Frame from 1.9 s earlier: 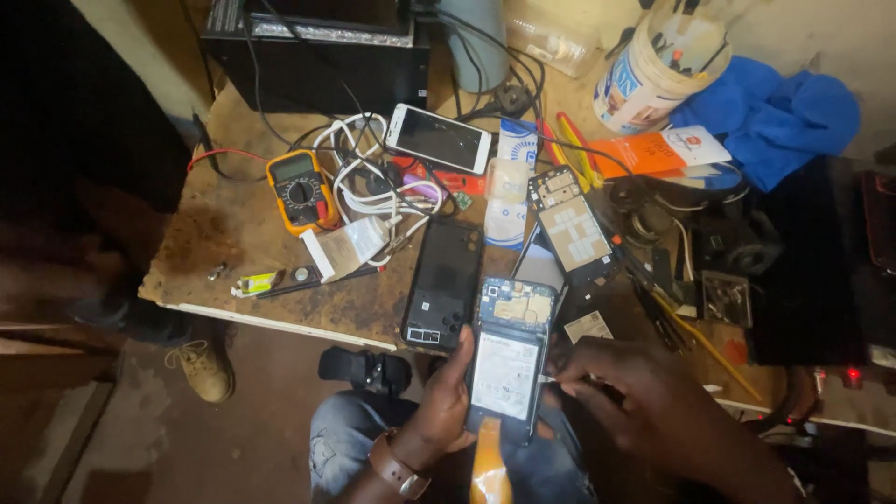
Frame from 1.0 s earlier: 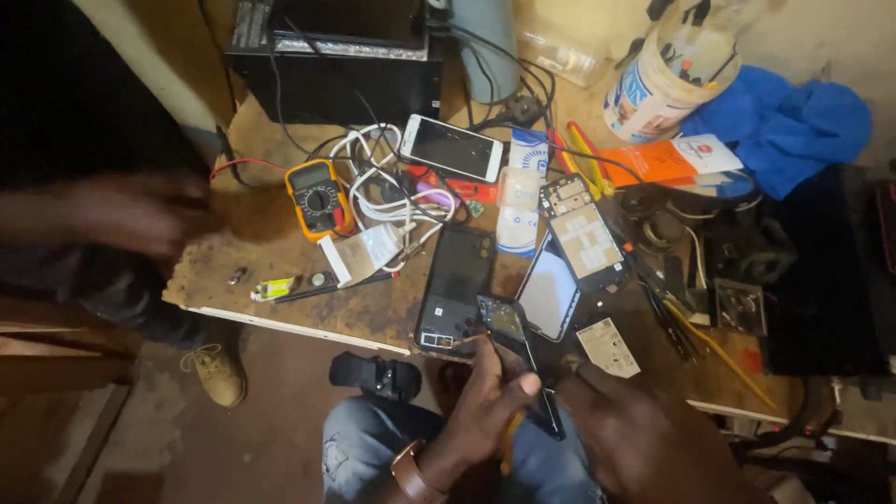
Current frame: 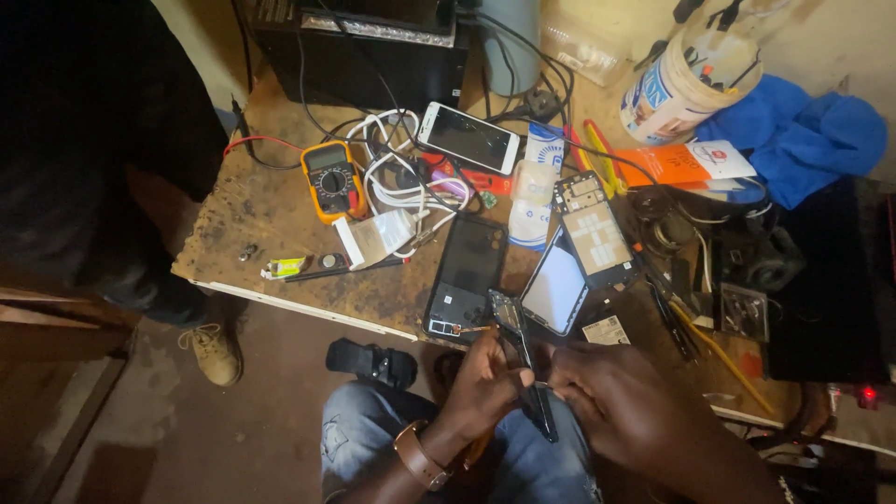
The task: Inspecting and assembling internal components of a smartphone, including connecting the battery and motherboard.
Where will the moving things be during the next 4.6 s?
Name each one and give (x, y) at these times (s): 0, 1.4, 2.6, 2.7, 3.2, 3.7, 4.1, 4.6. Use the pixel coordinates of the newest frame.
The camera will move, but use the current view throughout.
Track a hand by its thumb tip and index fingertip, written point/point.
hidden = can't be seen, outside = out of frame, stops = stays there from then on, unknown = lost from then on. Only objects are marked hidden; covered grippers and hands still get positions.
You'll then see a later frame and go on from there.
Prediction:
opened smartphone with exposed motherboard: (522, 361) (499, 344) (496, 344) (503, 341) (515, 355) (509, 353) (508, 350) (517, 360)
thin metal pry tool: (545, 385) hidden hidden hidden hidden (541, 373) (538, 360) (545, 374)
left hand: (532, 371)/(517, 356) (527, 355)/(502, 344) (526, 354)/(505, 333) (530, 358)/(509, 337) (530, 366)/(516, 344) (538, 367)/(500, 325) (535, 374)/(504, 348) (542, 382)/(511, 363)
right hand: (558, 390)/(570, 408) (576, 434)/(549, 390) (574, 425)/(544, 360) (584, 421)/(547, 369) (560, 406)/(530, 406) (571, 408)/(549, 375) (563, 406)/(538, 374) (570, 394)/(544, 384)

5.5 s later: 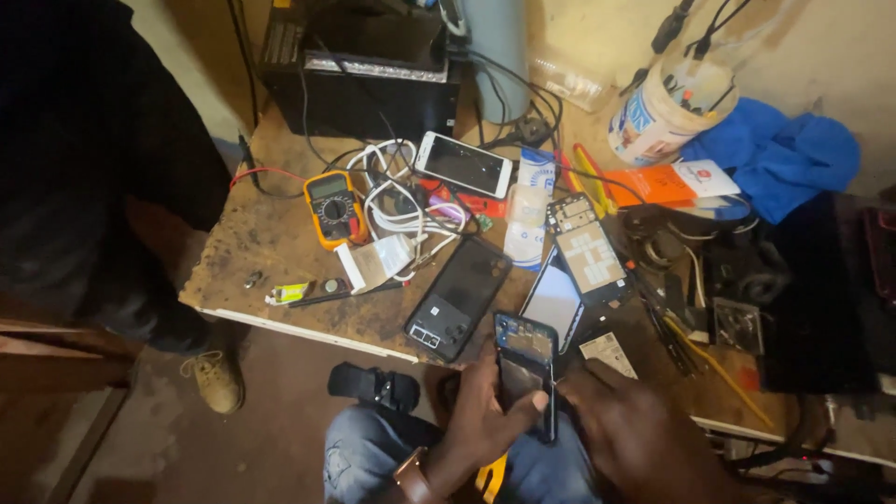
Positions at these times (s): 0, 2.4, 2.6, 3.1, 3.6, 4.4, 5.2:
opened smartphone with exposed motherboard: (525, 374) (585, 436) (562, 396) (554, 384) (603, 447) (630, 472) outside
left hand: (544, 391)/(518, 325) (592, 461)/(556, 388) (570, 422)/(569, 366) (578, 410)/(590, 363) (602, 457)/(610, 379) outside/(515, 350) (511, 432)/(574, 444)
right hand: (572, 412)/(549, 397) outside (552, 430)/(561, 390) (555, 416)/(553, 347) outside/(598, 399) outside/(624, 455) outside/(574, 488)

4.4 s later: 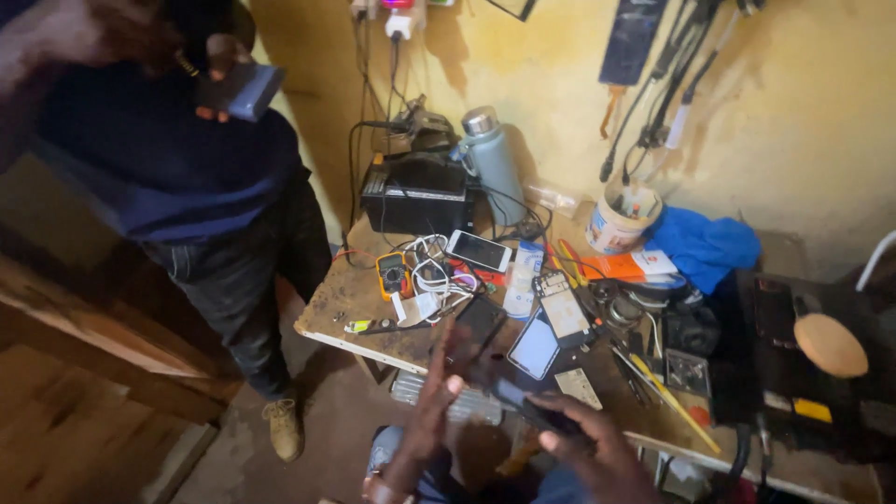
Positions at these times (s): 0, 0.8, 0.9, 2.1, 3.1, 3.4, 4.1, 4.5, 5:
opened smartphone with exposed motherboard: (529, 405) (483, 434) (481, 428) (504, 452) (510, 434) (512, 431) (500, 440) (502, 438) (507, 426)
left hand: (470, 387)/(460, 323) (469, 389)/(512, 407) (468, 391)/(508, 395) (501, 496)/(521, 448) (517, 496)/(522, 416) (527, 493)/(507, 401) (512, 490)/(503, 404) (522, 482)/(513, 402) (532, 479)/(500, 389)
right hand: (545, 438)/(531, 401) (503, 445)/(499, 416) (495, 449)/(488, 423) (510, 462)/(509, 419) (510, 472)/(516, 407) (510, 471)/(512, 404) (504, 454)/(503, 413) (503, 467)/(513, 404) (509, 465)/(509, 400)

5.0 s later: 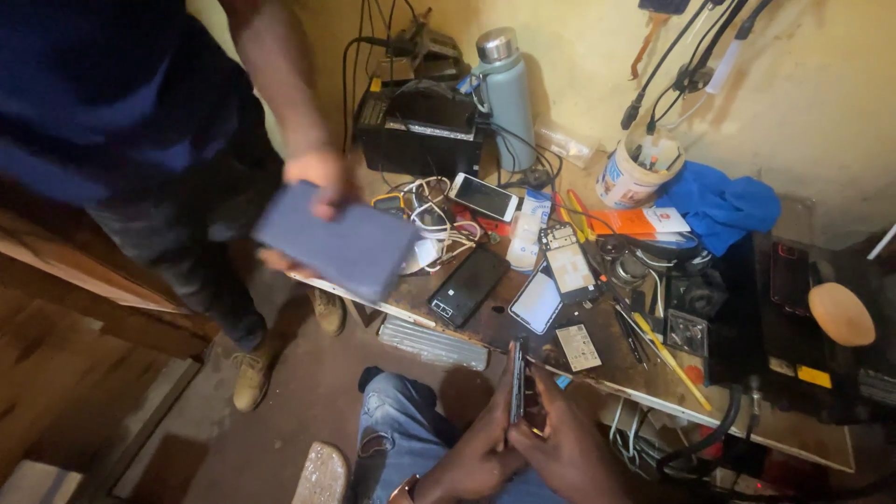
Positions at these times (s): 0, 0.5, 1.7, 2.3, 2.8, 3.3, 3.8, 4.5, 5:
opened smartphone with exposed motherboard: (518, 385) (491, 394) (473, 391) hidden hidden (455, 326) (469, 351) (497, 371) (476, 390)
left hand: (545, 440)/(514, 347) (496, 427)/(497, 359) (466, 410)/(478, 366) unknown
right hand: (517, 422)/(518, 357) (523, 410)/(521, 368) (581, 426)/(568, 389) (589, 300)/(577, 282) (572, 163)/(576, 132) (561, 162)/(585, 152) (502, 336)/(495, 301) (499, 417)/(509, 410) (646, 347)/(633, 342)

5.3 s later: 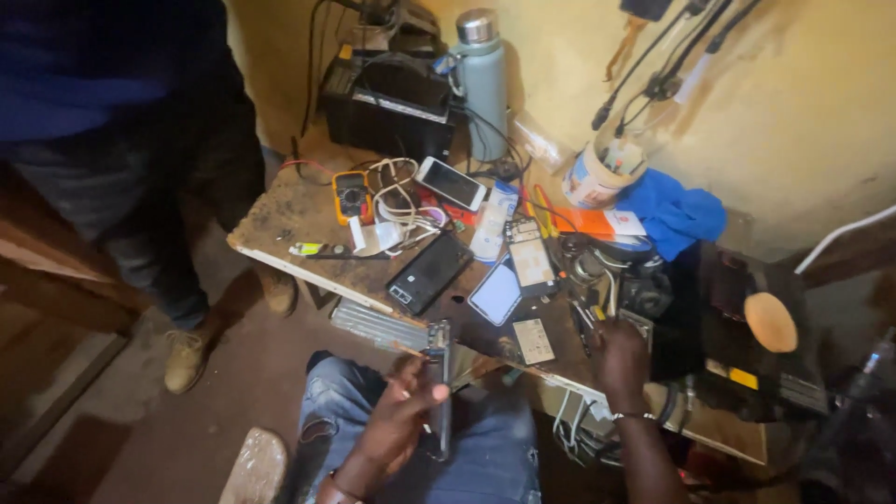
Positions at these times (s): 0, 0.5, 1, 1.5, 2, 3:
opened smartphone with exposed motherboard: (440, 389) (467, 348) (496, 309) (499, 318) (490, 313) (485, 308)
left hand: (445, 387)/(440, 359) (476, 344)/(472, 343) (496, 311)/(484, 288) (500, 323)/(491, 286) (493, 325)/(481, 291) (497, 315)/(476, 277)
right hand: (595, 341)/(596, 348) (576, 324)/(560, 313) (526, 360)/(522, 355) (506, 358)/(502, 352) stops

